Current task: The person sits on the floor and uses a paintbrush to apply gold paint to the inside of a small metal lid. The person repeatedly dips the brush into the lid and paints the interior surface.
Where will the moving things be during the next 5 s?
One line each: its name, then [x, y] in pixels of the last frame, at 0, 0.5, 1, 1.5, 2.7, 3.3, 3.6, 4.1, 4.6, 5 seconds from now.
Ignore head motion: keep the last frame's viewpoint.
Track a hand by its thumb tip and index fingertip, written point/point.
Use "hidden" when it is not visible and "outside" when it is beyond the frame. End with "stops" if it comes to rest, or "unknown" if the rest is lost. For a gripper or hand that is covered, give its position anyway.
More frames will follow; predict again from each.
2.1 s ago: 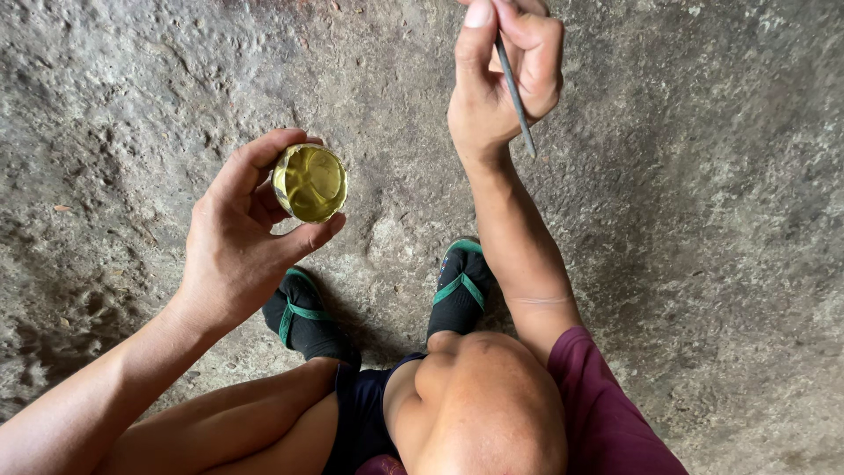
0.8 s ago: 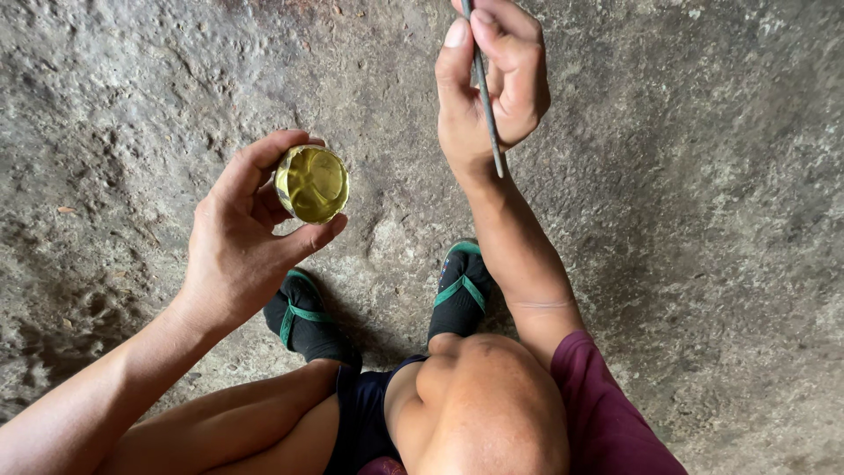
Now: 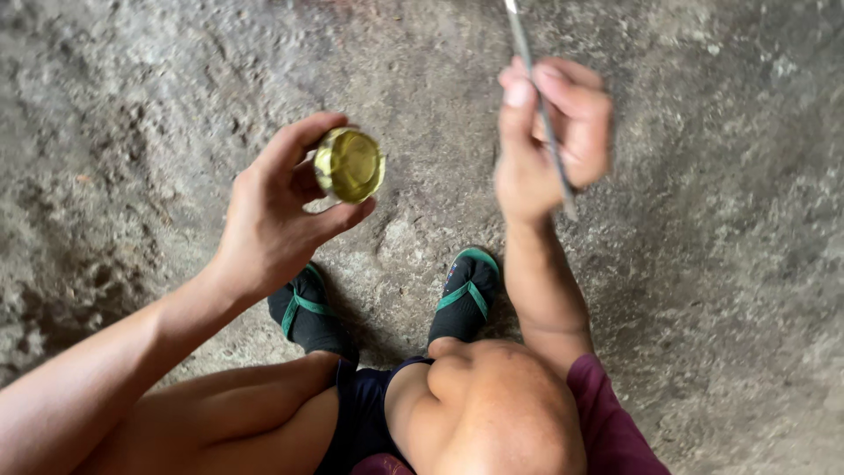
small round metal lid with gold paint: [350, 165] [374, 169] [364, 169] [366, 170] [375, 176] [373, 172] [369, 164] [361, 156] stops
thin grey paintbrush: [541, 103] [588, 102] [586, 52] [586, 57] [496, 239] [539, 153] [540, 145] [563, 114] [566, 42] [569, 45]
left hand: [370, 206]/[344, 119] [386, 208]/[365, 122] [378, 210]/[356, 122] [380, 212]/[359, 125] [388, 215]/[361, 129] [387, 212]/[360, 123] [384, 204]/[357, 114] [376, 196]/[349, 110] stops
right hand: [521, 82]/[543, 76] [572, 74]/[585, 77] [558, 5]/[567, 20] [556, 9]/[564, 25] [438, 213]/[460, 205] [533, 148]/[541, 156] [539, 145]/[543, 142] [553, 124]/[577, 114] [545, 20]/[557, 10] [541, 14]/[553, 4]

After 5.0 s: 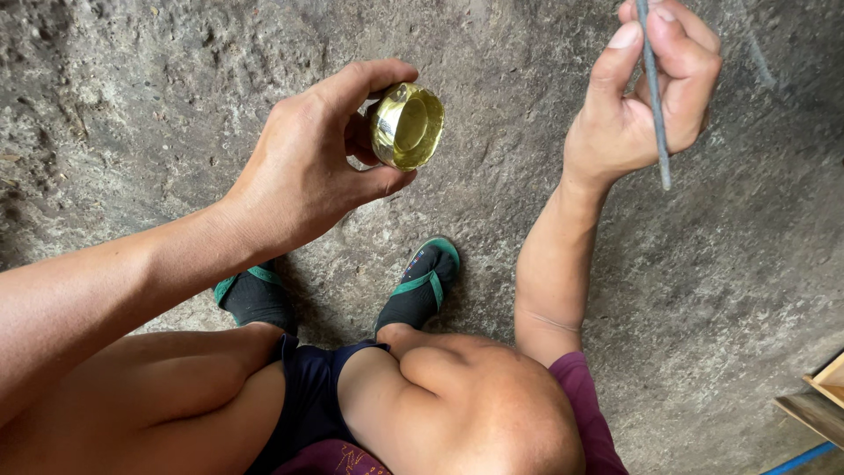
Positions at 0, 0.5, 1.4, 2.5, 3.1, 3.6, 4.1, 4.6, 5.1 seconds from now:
small round metal lid with gold paint: [407, 125] [405, 127] [401, 130] [408, 134] [403, 132] [403, 132] [408, 136] [397, 139] [401, 143]
thin grey paintbrush: [651, 69] [618, 74] [622, 68] [636, 81] [612, 74] [648, 79] [699, 84] [654, 106] [649, 96]
left hand: [408, 172]/[406, 72] [405, 173]/[403, 74] [403, 175]/[402, 74] [407, 178]/[407, 79] [405, 177]/[404, 77] [408, 178]/[406, 77] [408, 179]/[408, 81] [402, 190]/[403, 86] [405, 191]/[407, 91]
right hand: [634, 30]/[652, 24] [610, 25]/[617, 35] [625, 11]/[625, 30] [630, 37]/[631, 44] [611, 20]/[614, 34] [645, 19]/[641, 44] [680, 21]/[674, 44] [633, 50]/[643, 46] [612, 27]/[611, 72]

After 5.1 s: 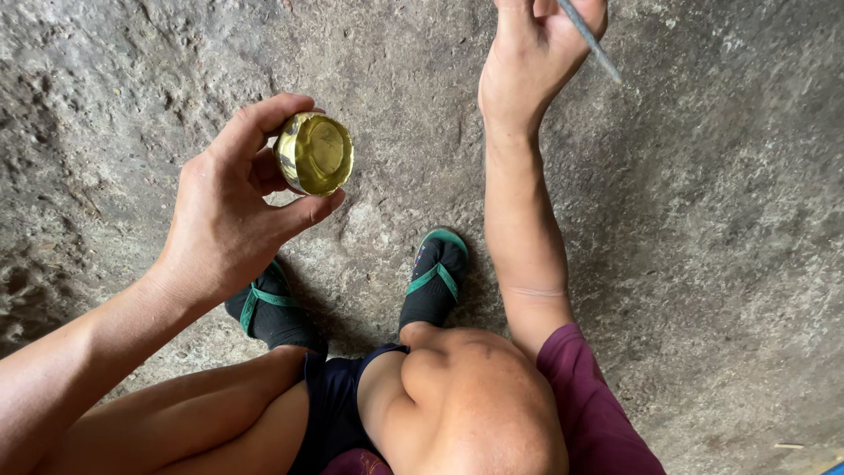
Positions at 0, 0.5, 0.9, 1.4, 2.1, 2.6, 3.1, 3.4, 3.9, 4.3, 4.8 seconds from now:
small round metal lid with gold paint: [315, 153] [313, 152] [310, 152] [311, 154] [312, 154] [311, 155] [315, 156] [315, 153] [330, 142] [340, 149] [340, 152]
thin grey paintbrush: [580, 26] [606, 28] [598, 28] [521, 50] [523, 37] [514, 43] [527, 41] [546, 41] [550, 208] [490, 208] [525, 162]
left hand: [335, 198]/[305, 101] [333, 199]/[301, 100] [333, 200]/[300, 99] [333, 200]/[299, 101] [334, 201]/[303, 101] [334, 201]/[302, 101] [335, 202]/[305, 104] [336, 203]/[305, 103] [346, 188]/[314, 90] [352, 190]/[321, 93] [353, 194]/[322, 95]
right hand: outside/[532, 13] outside/[530, 14] outside/[534, 15] outside/[501, 6] outside outside outside outside [514, 193]/[532, 169] [424, 182]/[448, 178] [488, 160]/[501, 153]

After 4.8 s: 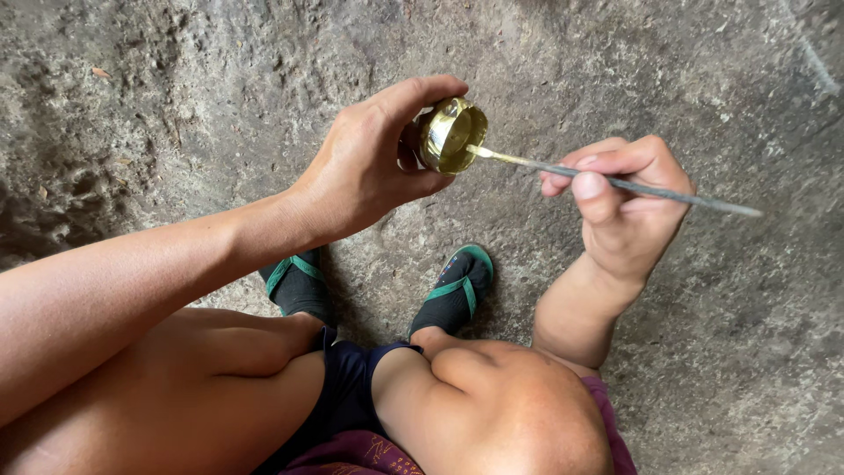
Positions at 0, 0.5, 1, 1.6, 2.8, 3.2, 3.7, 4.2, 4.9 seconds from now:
small round metal lid with gold paint: [452, 136] [444, 128] [426, 124] [427, 124] [444, 131] [441, 126] [435, 117] [413, 116] [411, 118]
thin grey paintbrush: [613, 182] [657, 110] [628, 76] [626, 75] [558, 192] [583, 177] [624, 155] [672, 82] [661, 81]
left hand: [448, 175]/[458, 83] [442, 173]/[450, 80] [429, 167]/[434, 80] [430, 166]/[433, 82] [440, 169]/[448, 82] [439, 166]/[442, 76] [437, 164]/[439, 72] [422, 163]/[417, 75] [417, 161]/[414, 77]
right hand: [583, 172]/[590, 172] [651, 119]/[665, 117] [618, 44]/[639, 38] [620, 34]/[634, 35] [512, 161]/[532, 158] [556, 169]/[571, 163] [629, 151]/[631, 148] [662, 41]/[667, 33] [648, 27]/[658, 20]

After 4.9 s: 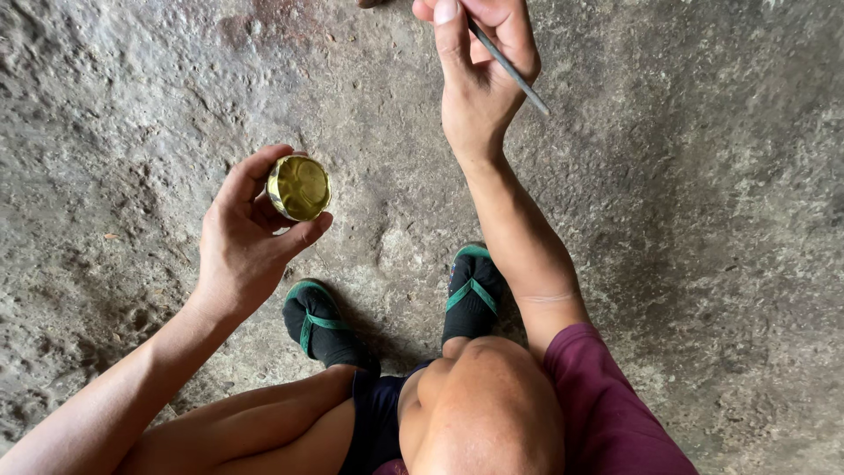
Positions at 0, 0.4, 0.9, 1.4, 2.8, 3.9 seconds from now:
thin grey paintbrush: [493, 50] [487, 61] [480, 67] [496, 52] [502, 53] [572, 21]
right hand: [447, 10]/outside [441, 15]/[444, 7] [437, 18]/[441, 9] [451, 6]/[451, 6] [452, 11]/[465, 7] outside

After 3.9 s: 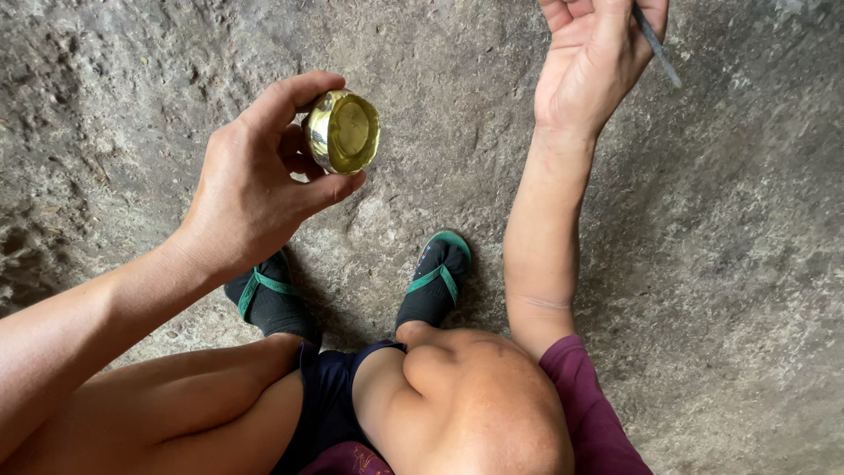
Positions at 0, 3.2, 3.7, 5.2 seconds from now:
thin grey paintbrush: [651, 40] [651, 46] [606, 60] [603, 55]
right hand: outside outside [576, 12]/[590, 7] outside

